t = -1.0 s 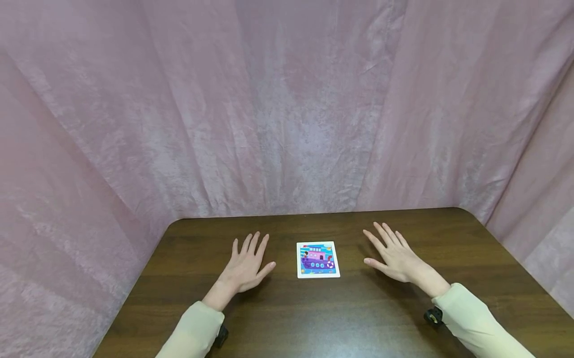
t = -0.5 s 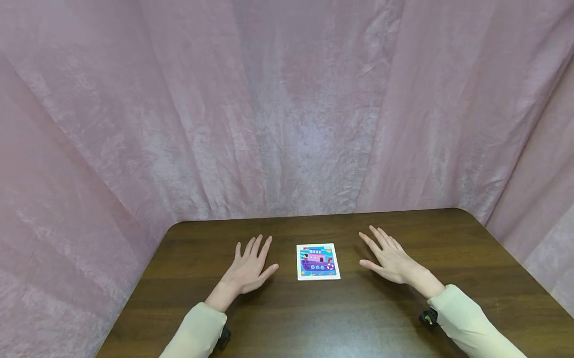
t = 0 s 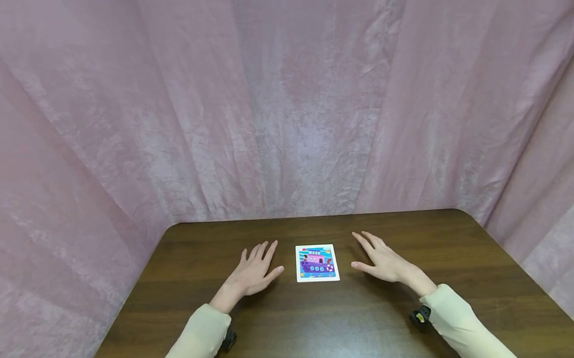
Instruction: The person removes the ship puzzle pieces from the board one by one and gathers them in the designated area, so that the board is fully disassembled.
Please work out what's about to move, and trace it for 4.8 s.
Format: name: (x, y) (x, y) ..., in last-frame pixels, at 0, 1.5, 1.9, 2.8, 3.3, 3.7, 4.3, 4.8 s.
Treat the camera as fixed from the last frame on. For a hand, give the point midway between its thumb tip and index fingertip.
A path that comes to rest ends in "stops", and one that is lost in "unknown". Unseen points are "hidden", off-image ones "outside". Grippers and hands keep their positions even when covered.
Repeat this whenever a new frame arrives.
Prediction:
light blue sky corner puzzle piece: (326, 253) (326, 253) (326, 253) (327, 250) (326, 251) (327, 249) (337, 246) (343, 246)
right hand: (350, 247) (328, 250) (325, 253) (325, 252) (324, 245) (327, 243) (336, 241) (341, 241)

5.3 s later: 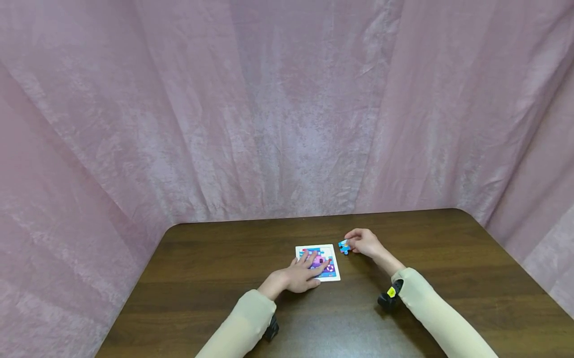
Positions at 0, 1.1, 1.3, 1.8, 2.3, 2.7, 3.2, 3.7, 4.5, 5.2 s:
blue and pink puzzle piece with ship windows: (314, 252) (314, 252) (314, 252) (314, 252) (314, 252) (314, 252) (315, 252) (318, 250) (335, 247) (347, 246)
right hand: (343, 241) (338, 245) (334, 245) (325, 248) (322, 252) (322, 253) (321, 252) (322, 247) (337, 244) (349, 242)

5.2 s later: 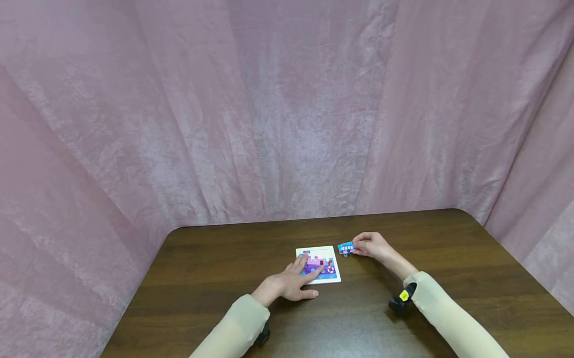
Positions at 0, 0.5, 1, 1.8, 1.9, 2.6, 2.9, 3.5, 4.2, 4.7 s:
blue and pink puzzle piece with ship windows: (347, 247) (356, 245) stops
right hand: (350, 243) (358, 241) (363, 241) (366, 239) (366, 239) (351, 240) (347, 242) (334, 247) (325, 252) (318, 251)

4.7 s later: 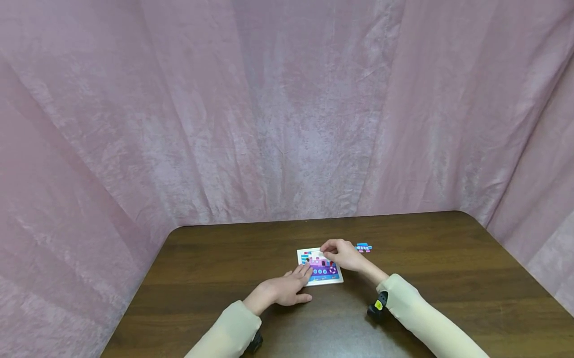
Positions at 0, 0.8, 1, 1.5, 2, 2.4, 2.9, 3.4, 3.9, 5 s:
red, white and teal corner puzzle piece: (306, 257) (306, 257) (306, 257) (306, 256) (306, 255) (308, 253) (317, 250) (326, 250) (336, 249) (356, 243)
right hand: (320, 252) (312, 253) (311, 253) (310, 252) (306, 250) (308, 248) (317, 245) (326, 243) (336, 242) (355, 237)

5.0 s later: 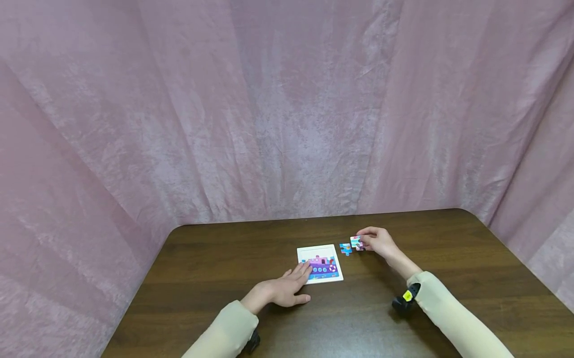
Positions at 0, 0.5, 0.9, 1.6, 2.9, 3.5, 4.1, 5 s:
red, white and teal corner puzzle piece: (356, 242) (365, 242) (371, 241) (378, 243) stops
right hand: (355, 236) (365, 235) (371, 235) (377, 237) (376, 238) (362, 237) (351, 243) (342, 250)

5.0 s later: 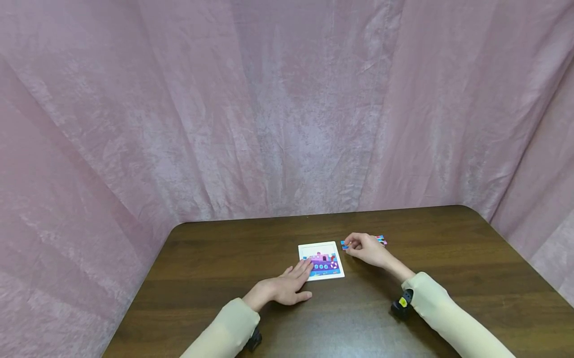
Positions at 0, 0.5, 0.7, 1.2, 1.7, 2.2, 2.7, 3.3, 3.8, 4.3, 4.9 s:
right hand: (343, 247) (338, 250) (337, 251) (336, 253) (336, 255) (336, 255) (335, 254) (332, 257) (332, 258) (333, 258) (332, 253)

